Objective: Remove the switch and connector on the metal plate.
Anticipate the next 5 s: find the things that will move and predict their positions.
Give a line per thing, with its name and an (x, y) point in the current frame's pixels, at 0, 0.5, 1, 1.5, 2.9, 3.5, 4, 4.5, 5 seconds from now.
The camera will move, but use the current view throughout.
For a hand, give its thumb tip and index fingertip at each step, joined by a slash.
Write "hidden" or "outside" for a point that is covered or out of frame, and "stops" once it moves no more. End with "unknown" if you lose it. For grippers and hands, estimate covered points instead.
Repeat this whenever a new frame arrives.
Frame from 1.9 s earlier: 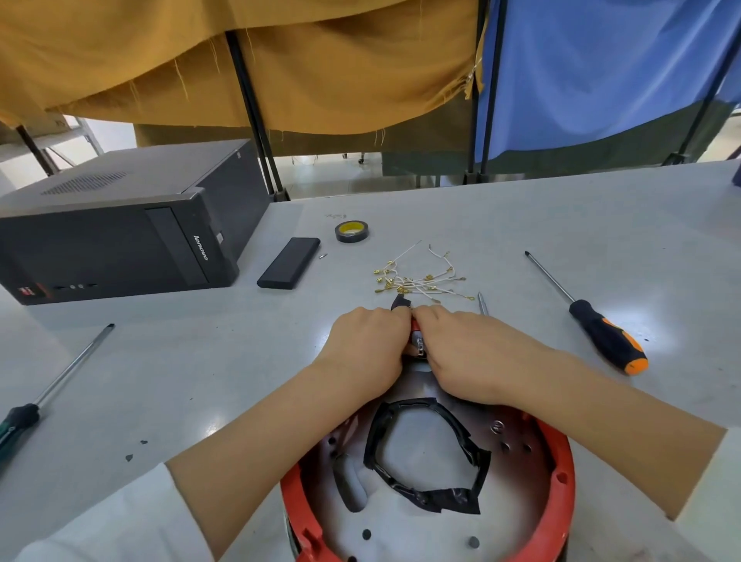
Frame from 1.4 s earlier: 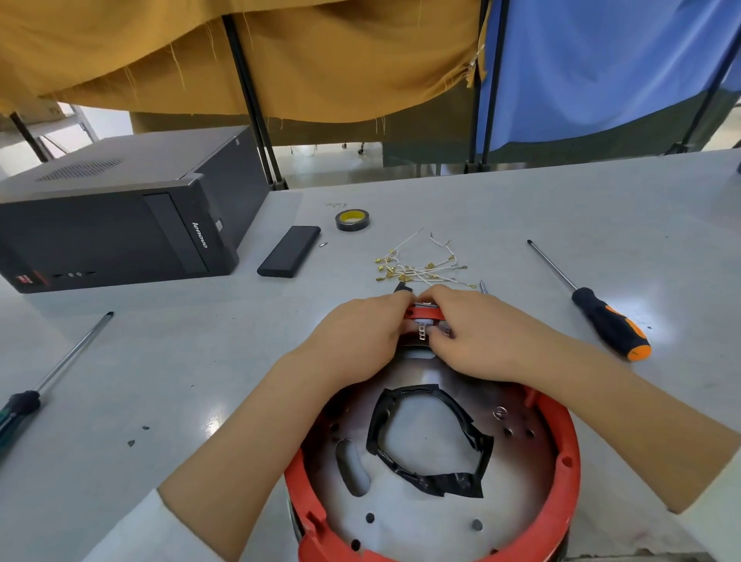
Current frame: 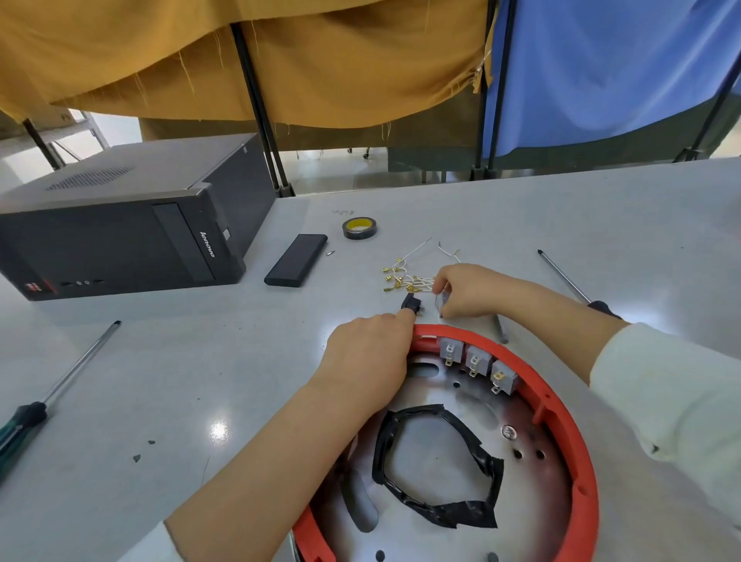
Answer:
round metal plate with red plastic rim: (440, 466) (476, 430) (472, 432) (462, 436) (464, 438) (451, 452) (455, 432) stops
small gray connector: (442, 301) hidden hidden hidden (488, 295) stops
small gray connector: (450, 350) (428, 325) (427, 324) (425, 325) (447, 283) (480, 298) hidden hidden hidden
small gray connector: (477, 360) (477, 360) (477, 360) (477, 360) (477, 360) (477, 360) (432, 328) stops
left hand: (385, 328)/(395, 327) (390, 336)/(387, 315) (402, 321)/(409, 308) (412, 327)/(414, 308) (408, 323)/(418, 292) (397, 334)/(411, 328) (398, 328)/(392, 316) (417, 317)/(410, 321) (417, 325)/(425, 300)
right hand: (445, 309)/(435, 292) (441, 324)/(435, 324) (431, 315)/(424, 304) (440, 337)/(426, 297) (434, 277)/(436, 267) (481, 311)/(465, 285) (433, 319)/(427, 309) (434, 317)/(430, 304) (436, 321)/(418, 288)

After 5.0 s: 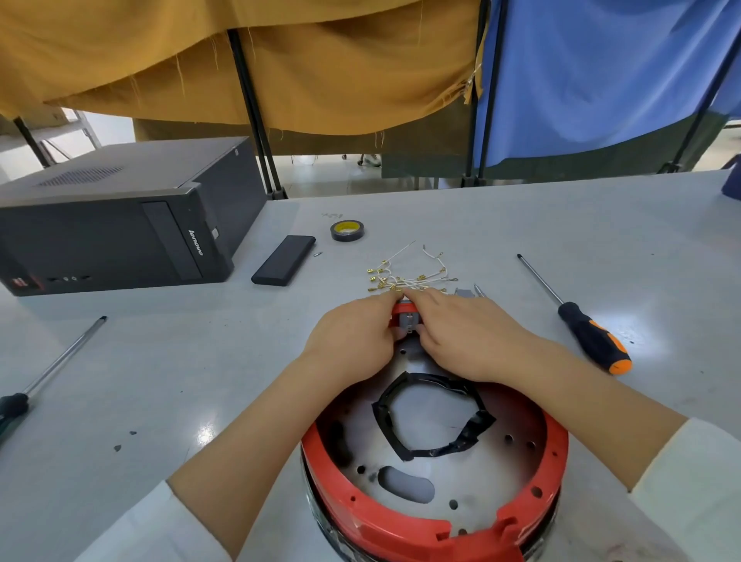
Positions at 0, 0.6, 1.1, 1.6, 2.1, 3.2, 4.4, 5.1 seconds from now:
round metal plate with red plastic rim: (433, 425) (433, 427) (434, 427) (408, 434) stops
small gray connector: (408, 321) (407, 321) (406, 294) (367, 278) (359, 294) stops
small gray connector: (444, 322) (444, 322) (444, 322) (444, 322) (444, 322) (404, 322) stops
left hand: (396, 321)/(405, 298) (382, 318)/(389, 302) (385, 317)/(390, 294) (383, 318)/(372, 319) (356, 325)/(365, 314) (396, 318)/(405, 298) (385, 321)/(395, 300) (390, 317)/(395, 299)
right hand: (414, 318)/(398, 286) (417, 326)/(408, 298) (400, 287)/(402, 304) (364, 290)/(366, 263) (371, 268)/(371, 261) (413, 323)/(410, 309) (424, 324)/(423, 313) (425, 321)/(419, 305)

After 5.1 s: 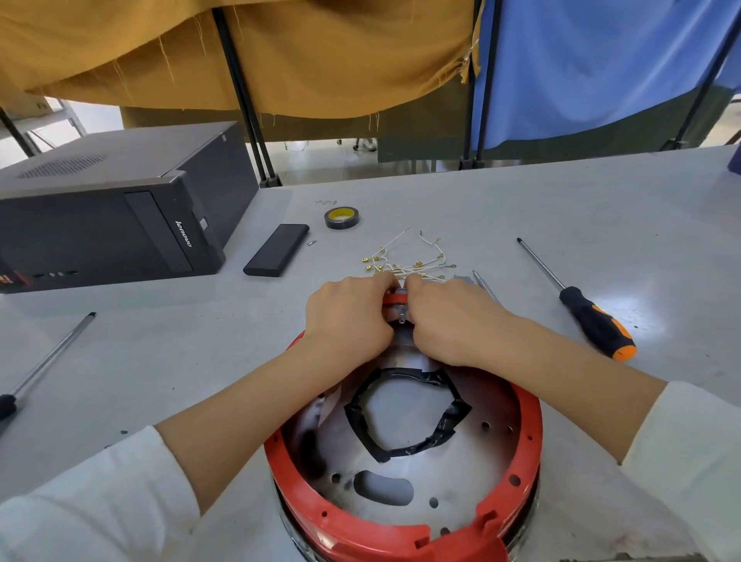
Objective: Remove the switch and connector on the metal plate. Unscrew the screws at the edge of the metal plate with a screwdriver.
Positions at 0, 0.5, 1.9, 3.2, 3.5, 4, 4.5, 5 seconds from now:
round metal plate with red plastic rim: (405, 422) (403, 423) (410, 422) (392, 306) (414, 294) (416, 382) (409, 367) (413, 370)
orange and navy screwdriver: (589, 316) (589, 316) (589, 316) (589, 316) (589, 316) (589, 316) (584, 316) (574, 302)
small gray connector: (397, 313) (398, 316) (344, 277) (352, 295) hidden hidden hidden hidden
left hand: (386, 308)/(391, 288) (377, 307)/(385, 285) (357, 313)/(356, 317) (324, 201)/(304, 135) (288, 316)/(304, 207) (303, 357)/(306, 317) (330, 294)/(339, 275) (327, 298)/(348, 279)
right hand: (422, 311)/(416, 295) (420, 313)/(415, 301) (334, 289)/(339, 272) (466, 177)/(443, 203) (423, 272)/(437, 249) (426, 511)/(433, 483) (547, 290)/(550, 271) (587, 326)/(566, 300)

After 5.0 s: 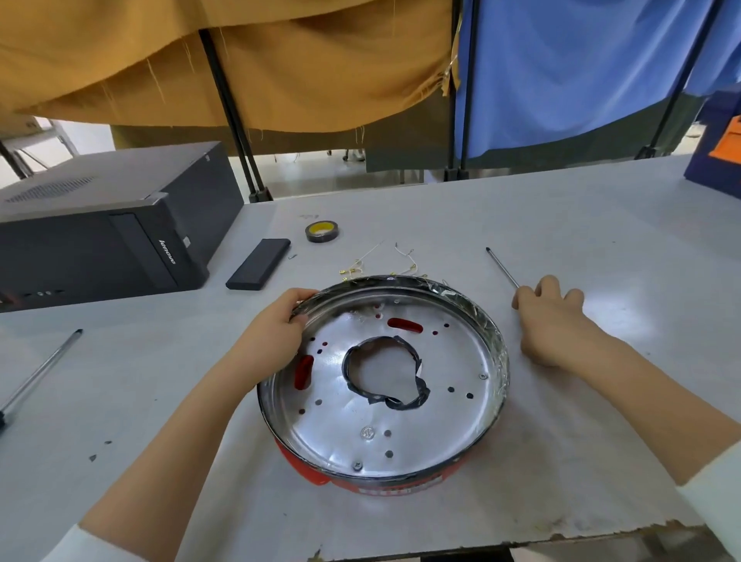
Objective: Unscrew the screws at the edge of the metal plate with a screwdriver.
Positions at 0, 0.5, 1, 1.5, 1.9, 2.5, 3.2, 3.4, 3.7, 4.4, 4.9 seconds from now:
round metal plate with red plastic rim: (383, 375) (390, 377) (389, 387) (395, 390) stops
orange and navy screwdriver: (530, 307) (504, 213) (415, 127) (388, 152) (389, 155) (389, 152) (357, 146) (365, 146) (368, 143) (395, 141) (377, 149)
left hand: (301, 309)/(321, 291) (298, 315)/(317, 296) (316, 317)/(299, 282) (363, 326)/(334, 299) (363, 324)/(332, 296) stops
right hand: (541, 330)/(524, 306) (497, 211)/(511, 196) (398, 66)/(410, 82) (364, 112)/(390, 113) (365, 112)/(390, 109) (366, 113)/(394, 108) (331, 113)/(363, 101) (342, 114)/(367, 101) (343, 109)/(371, 98) (372, 106)/(401, 92) (350, 124)/(371, 112)

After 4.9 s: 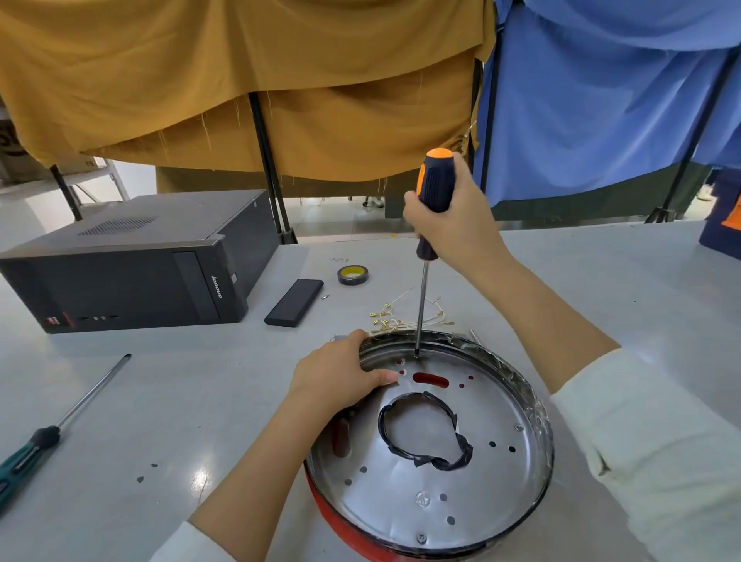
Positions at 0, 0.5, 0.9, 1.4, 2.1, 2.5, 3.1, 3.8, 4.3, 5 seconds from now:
right hand: (406, 194)/(425, 186) (405, 205)/(415, 190) (386, 199)/(406, 199) (397, 187)/(429, 191) (425, 180)/(456, 186) (454, 174)/(438, 184) (441, 176)/(417, 180) (423, 171)/(423, 179) (434, 176)/(411, 181) (412, 173)/(422, 179)

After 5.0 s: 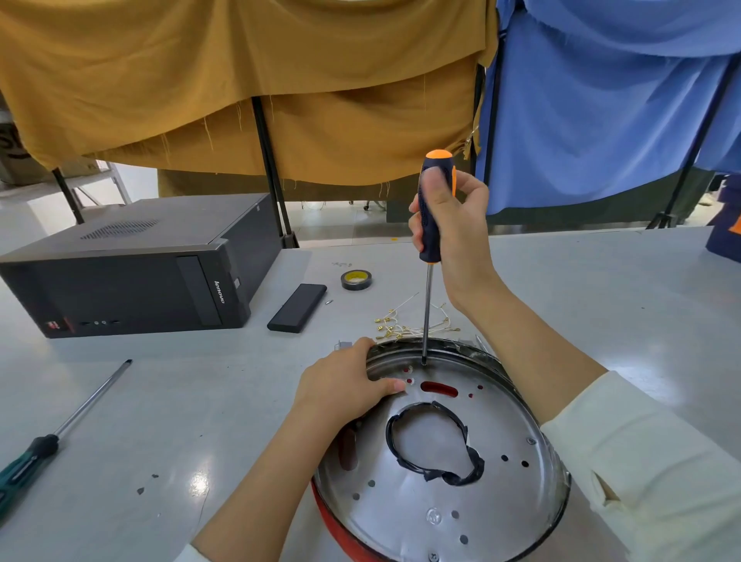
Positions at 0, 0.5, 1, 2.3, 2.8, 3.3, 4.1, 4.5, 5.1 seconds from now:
left hand: (404, 374)/(374, 339) (405, 374)/(374, 340) (405, 375)/(374, 340) (432, 366)/(417, 324) (430, 367)/(420, 326) (432, 369)/(415, 343) (412, 356)/(417, 338) (419, 356)/(421, 345) (427, 353)/(422, 348)
right hand: (422, 176)/(432, 183) (438, 178)/(420, 185) (446, 178)/(418, 185) (406, 190)/(438, 188) (406, 187)/(431, 186) (408, 190)/(434, 187) (419, 181)/(421, 189) (423, 179)/(423, 186) (416, 194)/(431, 192)

